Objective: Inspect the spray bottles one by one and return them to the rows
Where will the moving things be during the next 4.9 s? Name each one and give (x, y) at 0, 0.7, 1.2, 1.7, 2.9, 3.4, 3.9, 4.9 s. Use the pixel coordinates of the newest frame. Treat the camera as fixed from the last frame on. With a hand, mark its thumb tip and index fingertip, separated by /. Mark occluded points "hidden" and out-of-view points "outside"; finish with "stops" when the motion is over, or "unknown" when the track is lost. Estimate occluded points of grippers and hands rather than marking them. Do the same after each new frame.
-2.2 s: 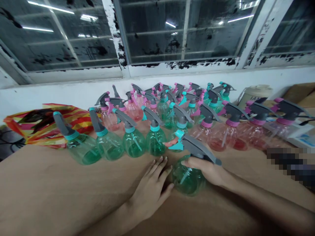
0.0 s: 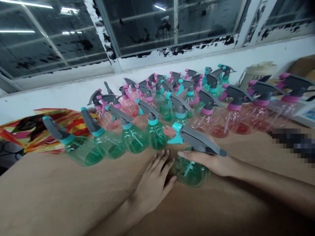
right hand: (180, 154)/(178, 148) (184, 154)/(177, 151) (179, 150)/(174, 150) (178, 149)/(168, 140) (182, 155)/(176, 155) (175, 151)/(172, 149) (176, 150)/(173, 152) unknown

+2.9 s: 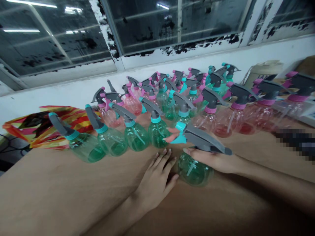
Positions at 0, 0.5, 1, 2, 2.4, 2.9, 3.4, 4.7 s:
green spray bottle with grey and teal trigger: (195, 162) (195, 163) (195, 163) (195, 165) (195, 166) (186, 169) (69, 209) (59, 159)
green spray bottle with grey and teal trigger: (83, 144) (83, 144) (83, 144) (83, 144) (83, 144) (83, 144) (83, 144) (84, 150)
left hand: (176, 176)/(176, 159) (176, 176)/(175, 160) (176, 175)/(175, 159) (175, 175)/(176, 159) (175, 175)/(176, 158) (181, 195)/(175, 157) (92, 214)/(83, 184) (57, 169)/(56, 150)
right hand: (184, 152)/(179, 152) (178, 148)/(174, 146) (179, 147)/(175, 149) unknown

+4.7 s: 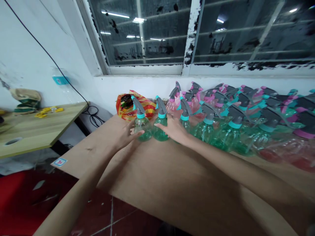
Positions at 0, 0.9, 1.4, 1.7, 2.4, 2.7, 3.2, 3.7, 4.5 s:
green spray bottle with grey and teal trigger: (142, 125) (144, 117) stops
green spray bottle with grey and teal trigger: (161, 125) (166, 120) (226, 170) (271, 180) (314, 185) outside outside outside outside
left hand: (144, 131)/(141, 118) (142, 132)/(133, 116) (207, 191)/(198, 162) (271, 214)/(247, 167) (288, 219)/(274, 166) (258, 196)/(248, 163) (262, 194)/(256, 162) (256, 194)/(254, 163) (250, 194)/(252, 166)
right hand: (156, 124)/(163, 112) (162, 120)/(166, 110) (228, 178)/(228, 164) (280, 191)/(270, 169) outside/(307, 145) (298, 153)/(284, 141) (301, 152)/(305, 159) (298, 156)/(282, 149) (294, 161)/(282, 134)

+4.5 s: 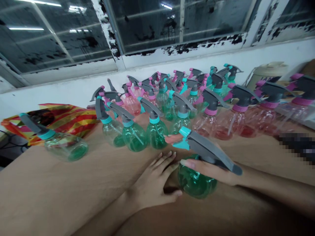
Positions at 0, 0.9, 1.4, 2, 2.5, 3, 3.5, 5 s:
green spray bottle with grey and teal trigger: (198, 170) (199, 175) (199, 174) (199, 174) (200, 176) stops
right hand: (181, 164)/(169, 137) (184, 165)/(172, 151) (183, 165)/(171, 149) (184, 165)/(174, 156) (184, 168)/(178, 163) (183, 168)/(181, 167) (184, 166)/(176, 150) (184, 168)/(175, 143)

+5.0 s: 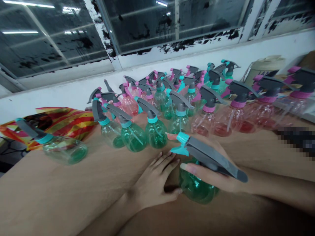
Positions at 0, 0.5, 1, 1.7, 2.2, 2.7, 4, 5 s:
green spray bottle with grey and teal trigger: (199, 176) (201, 176) (199, 174) (190, 182) (93, 201) (86, 157) (88, 143) (88, 143)
pale green spray bottle with grey and teal trigger: (110, 130) (110, 130) (110, 130) (110, 130) (110, 130) (110, 130) (92, 144) (78, 233)
left hand: (179, 191)/(182, 161) (180, 192)/(182, 160) (180, 191)/(181, 159) (178, 201)/(179, 163) (113, 217)/(88, 183) (91, 166)/(76, 155) (77, 166)/(65, 156) (98, 189)/(99, 186)
right hand: (183, 167)/(173, 142) (184, 163)/(183, 164) (182, 168)/(174, 145) (174, 176)/(173, 152) (46, 208)/(60, 184) (71, 170)/(85, 154) (103, 121)/(110, 122) (84, 184)/(127, 183)

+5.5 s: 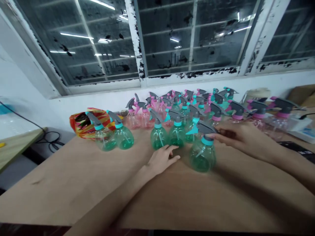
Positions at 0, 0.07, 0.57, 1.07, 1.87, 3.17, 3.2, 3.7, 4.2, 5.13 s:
pale green spray bottle with grey and teal trigger: (203, 151) (203, 149) (193, 132) (202, 155) (210, 171) (212, 156) stops
left hand: (179, 158)/(179, 150) (180, 155)/(180, 147) (177, 149)/(178, 142) (199, 179)/(189, 146) (218, 200)/(213, 158) (189, 178)/(186, 153) (189, 178)/(186, 153) (191, 180)/(186, 156) unknown
right hand: (210, 136)/(223, 143) (210, 134)/(223, 140) (196, 121)/(208, 126) (211, 138)/(213, 144) (208, 170)/(192, 144) (202, 147)/(194, 138) (202, 148)/(194, 137) (201, 151)/(193, 134) (202, 149)/(194, 138) (203, 148)/(195, 135)

